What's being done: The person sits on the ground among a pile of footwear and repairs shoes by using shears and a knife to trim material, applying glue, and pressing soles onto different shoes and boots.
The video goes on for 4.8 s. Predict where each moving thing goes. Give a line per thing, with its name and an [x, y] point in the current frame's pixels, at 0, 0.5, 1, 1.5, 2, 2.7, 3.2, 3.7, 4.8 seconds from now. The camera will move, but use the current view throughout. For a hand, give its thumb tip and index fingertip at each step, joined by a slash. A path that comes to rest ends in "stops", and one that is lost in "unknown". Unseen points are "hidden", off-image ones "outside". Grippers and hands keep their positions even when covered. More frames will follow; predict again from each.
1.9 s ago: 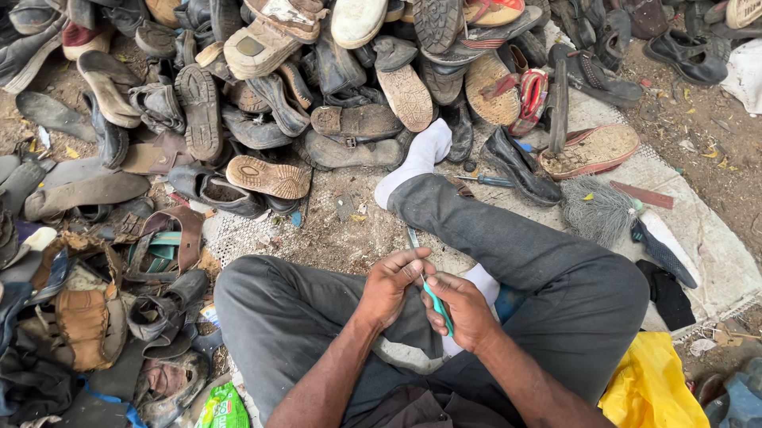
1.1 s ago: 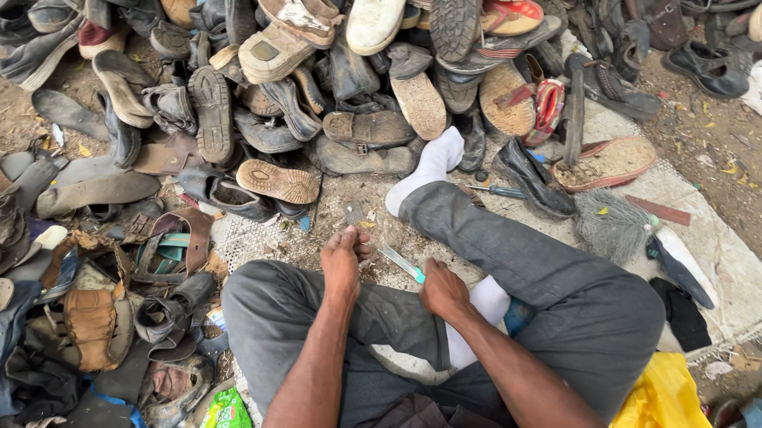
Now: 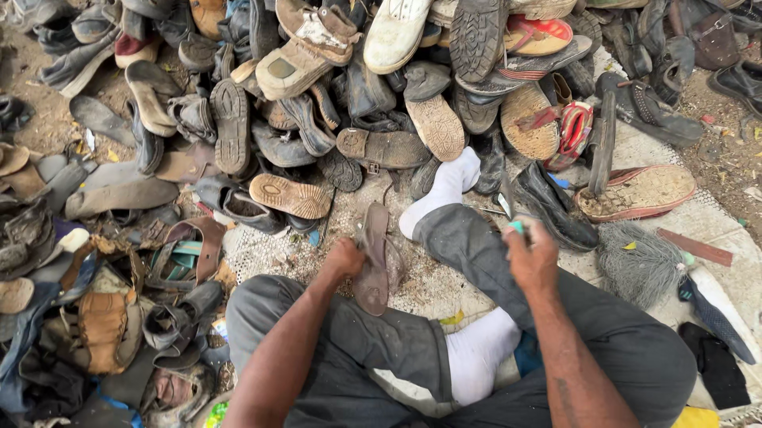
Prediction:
teal-handled knife: [517, 224] [456, 258] [428, 267] [411, 259] [416, 272] [394, 248] [385, 235] [385, 243] [409, 276]
flat brown sandal sole: [375, 259] [392, 272] [390, 280] [392, 281] [391, 280] [388, 282] stops
brown sandal strap: [371, 250] hidden hidden hidden hidden hidden hidden hidden [64, 392]
left hand: [363, 247]/[354, 243] [399, 271]/[402, 239] [388, 254]/[389, 260] [391, 258]/[391, 258] [397, 263]/[393, 256] [371, 252]/[372, 252] [377, 243]/[378, 246] [380, 247]/[378, 247] [51, 384]/[66, 377]
right hand: [508, 230]/[510, 223] [459, 276]/[465, 258] [435, 280]/[436, 264] [429, 290]/[419, 256] [432, 295]/[422, 266] [406, 267]/[400, 244] [400, 255]/[394, 232] [401, 258]/[392, 236] [400, 300]/[402, 300]

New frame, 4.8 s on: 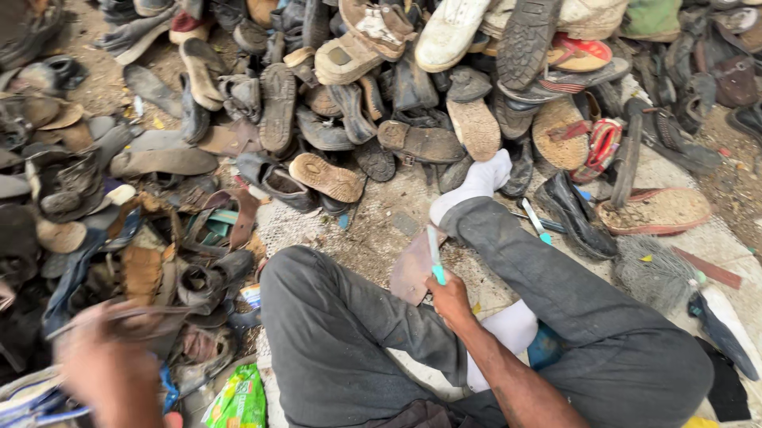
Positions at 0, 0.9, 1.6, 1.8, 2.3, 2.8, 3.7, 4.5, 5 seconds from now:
teal-handled knife: [436, 258] [489, 247] [469, 246] [465, 245] [473, 254] [465, 253] [450, 268] [440, 254] [434, 246]
flat brown sandal sole: [416, 266] [460, 248] [291, 280] hidden hidden hidden hidden hidden hidden
small red shoe with tan sole: [326, 177] [326, 177] [326, 177] [326, 177] [321, 183] [399, 245] [419, 224] stops
left hand: [121, 307]/[134, 304] [273, 191]/[274, 194] [271, 301]/[277, 285] [90, 360]/[50, 363] [341, 198]/[350, 173] [403, 227]/[384, 228] [404, 251]/[401, 252] [416, 250]/[411, 246] [414, 246]/[416, 243]
right hand: [425, 280]/[427, 280] [472, 270]/[472, 272] [462, 268]/[455, 265] [457, 261]/[452, 262] [479, 278]/[472, 284] [474, 274]/[466, 280] [457, 288]/[458, 276] [436, 258]/[438, 254] [438, 260]/[439, 256]

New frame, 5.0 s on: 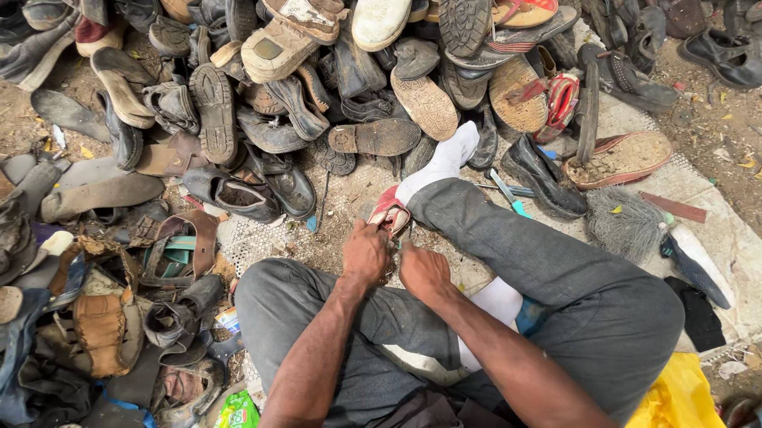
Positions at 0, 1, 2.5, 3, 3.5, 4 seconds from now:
teal-handled knife: [404, 241] [416, 260] [439, 265] [425, 252] [425, 269] [423, 254]
small red shoe with tan sole: [388, 214] [404, 227] [398, 248] [384, 246] [391, 246] [397, 243]
left hand: [383, 245]/[384, 242] [411, 250]/[414, 248] [425, 253]/[424, 253] [410, 228]/[405, 224] [413, 229]/[411, 225] [408, 217]/[400, 227]
right hand: [409, 256]/[410, 250] [420, 273]/[424, 273] [442, 272]/[437, 274] [425, 258]/[427, 258] [429, 278]/[430, 279] [425, 265]/[428, 264]

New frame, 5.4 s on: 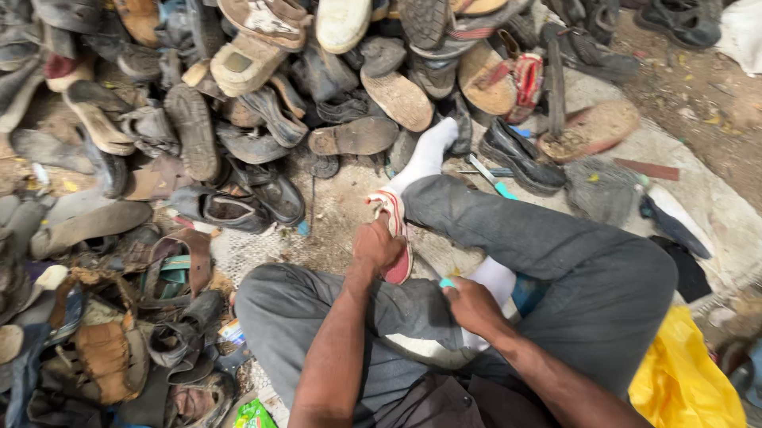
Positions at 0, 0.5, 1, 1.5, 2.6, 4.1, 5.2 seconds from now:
teal-handled knife: [437, 276] [418, 265] [426, 283] [425, 288] [425, 279] [418, 271] hidden
small red shoe with tan sole: [394, 241] [391, 243] [398, 242] [402, 242] [399, 251] stops
left hand: [402, 236]/[385, 222] [404, 222]/[389, 225] [395, 215]/[390, 232] [379, 214]/[382, 226] [372, 247]/[359, 239] [388, 240]/[375, 237] [391, 233]/[376, 237]
right hand: [447, 286]/[448, 284] [420, 273]/[423, 274] [430, 293]/[432, 291] [424, 298]/[426, 295] [429, 303]/[436, 294] [427, 283]/[425, 258] [412, 250]/[400, 226]

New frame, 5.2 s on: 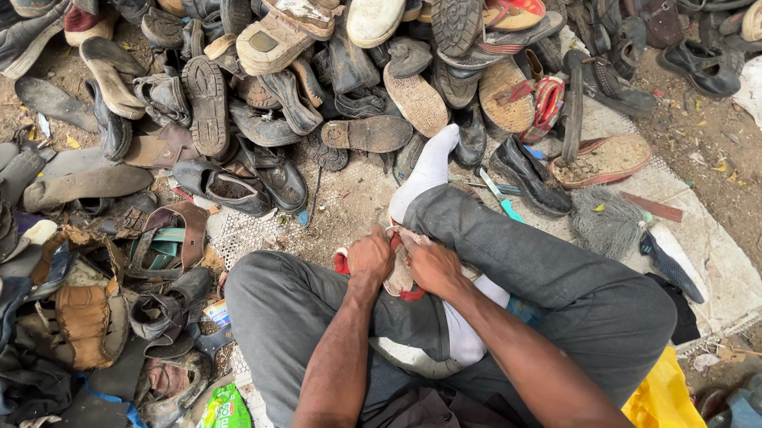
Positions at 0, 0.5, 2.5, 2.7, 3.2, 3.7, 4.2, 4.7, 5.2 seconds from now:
teal-handled knife: hidden hidden [472, 214] [457, 239] [453, 252] [449, 253] [444, 255] [428, 256] [422, 249]
small red shoe with tan sole: [402, 262] [405, 259] [417, 245] [417, 245] [418, 261] outside hidden hidden hidden
black leather shoe: [281, 180] [281, 180] [281, 180] [281, 180] [281, 180] [289, 169] [351, 204] [364, 244] [367, 233]
left hand: [394, 238]/[379, 239] [384, 239]/[380, 238] [252, 235]/[247, 231] [41, 278]/[35, 276] [308, 185]/[309, 187] [284, 165]/[282, 165] [363, 229]/[356, 205] [402, 238]/[388, 236] [388, 236]/[388, 237]
right hand: [416, 258]/[406, 232] [417, 260]/[400, 235] [453, 251]/[448, 251] [433, 255]/[440, 261] [436, 282]/[432, 278] [574, 156]/[566, 160] [432, 272]/[432, 277] [433, 275]/[433, 281] [430, 263]/[434, 255]

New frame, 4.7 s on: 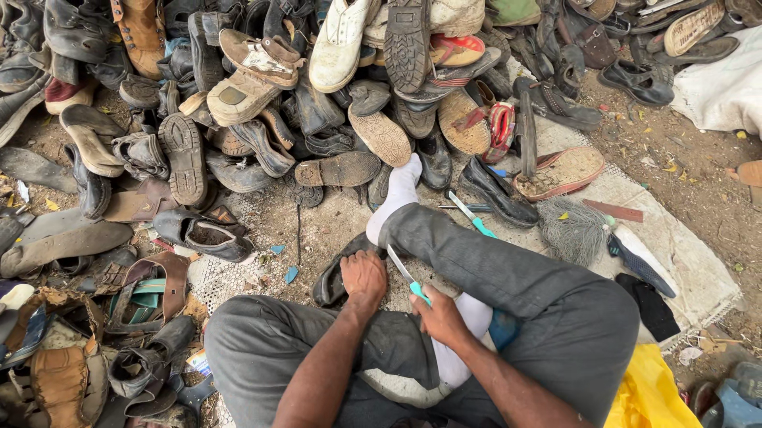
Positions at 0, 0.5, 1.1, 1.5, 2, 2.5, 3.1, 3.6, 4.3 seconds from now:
teal-handled knife: [407, 276] [401, 269] [388, 273] [389, 279] [376, 292] [368, 291] [370, 308] [396, 317] [435, 329]
black leather shoe: [345, 270] [347, 259] [344, 254] [348, 253] [356, 252] [366, 249] [365, 251] [398, 257] [423, 267]
left hand: [382, 261]/[369, 260] [368, 260]/[368, 261] [368, 265]/[367, 260] [365, 256]/[363, 250] [366, 251]/[361, 252] [367, 244]/[364, 245] [365, 269]/[353, 260] [417, 282]/[408, 280] [439, 261]/[428, 272]
right hand: [413, 294]/[415, 300] [409, 282]/[413, 274] [400, 291]/[401, 277] [395, 291]/[394, 277] [377, 297]/[375, 298] [368, 304]/[369, 307] [374, 323]/[368, 319] [417, 299]/[410, 295] [436, 339]/[437, 329]

